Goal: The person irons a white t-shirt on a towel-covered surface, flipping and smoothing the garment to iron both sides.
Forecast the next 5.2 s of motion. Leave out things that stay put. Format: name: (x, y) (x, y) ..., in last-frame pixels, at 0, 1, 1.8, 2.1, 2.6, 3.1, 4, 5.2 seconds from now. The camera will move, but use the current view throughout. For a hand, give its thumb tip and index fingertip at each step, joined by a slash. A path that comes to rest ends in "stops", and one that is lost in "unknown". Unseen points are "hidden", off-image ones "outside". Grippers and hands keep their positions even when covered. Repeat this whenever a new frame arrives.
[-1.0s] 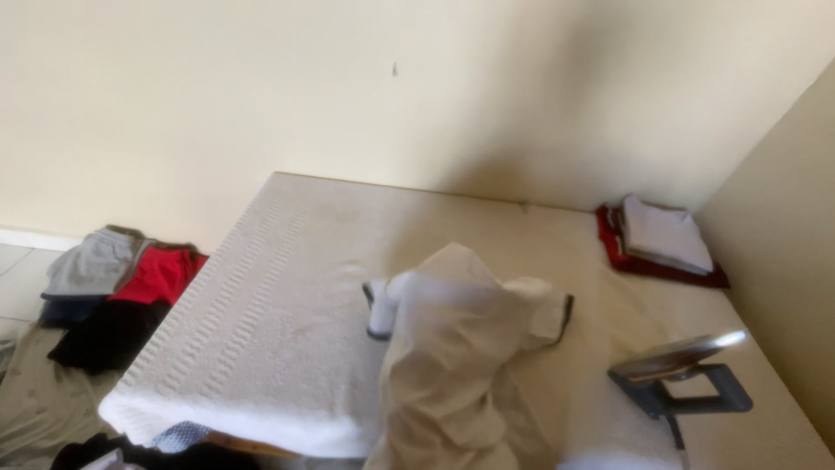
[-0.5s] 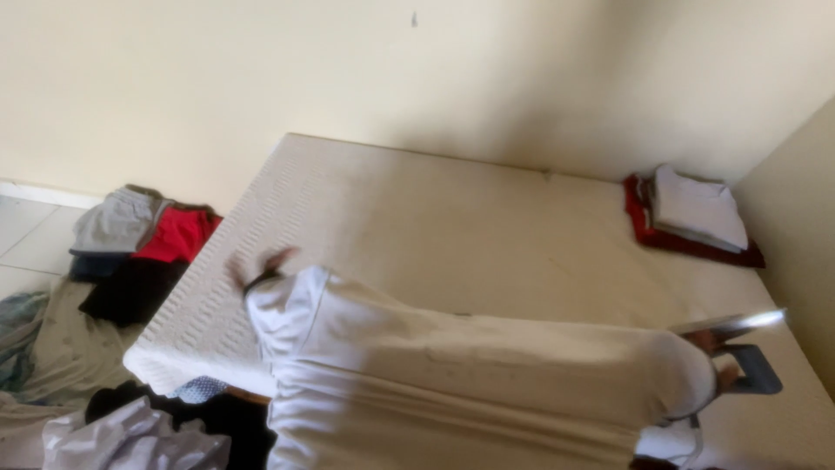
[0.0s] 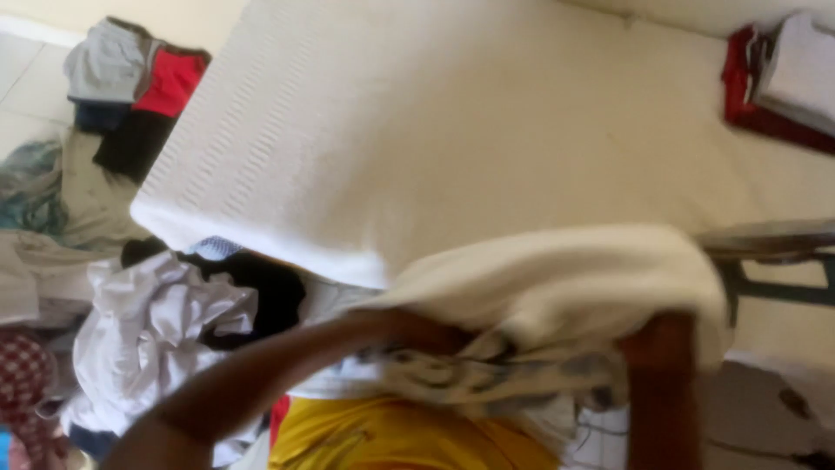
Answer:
white t-shirt with blue patterned sleeves: (535, 313) outside (490, 189) (496, 190) (481, 202) (465, 196) (431, 188) (436, 196)
right hand: (721, 360)/(739, 335) outside (396, 312)/(391, 280) (422, 277)/(413, 268) (403, 323)/(387, 316) (590, 296)/(594, 290) (480, 313)/(478, 311) (683, 334)/(703, 313)

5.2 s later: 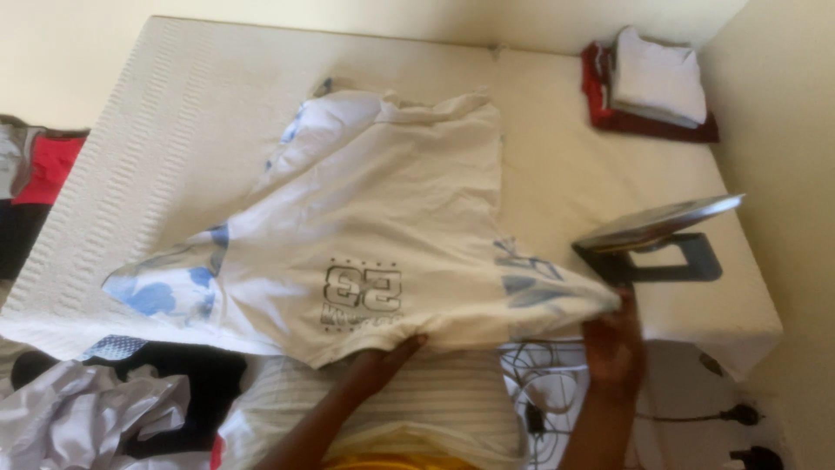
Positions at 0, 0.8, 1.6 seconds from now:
right hand: (608, 319)/(620, 297) (543, 296)/(550, 291) (522, 313)/(526, 286)

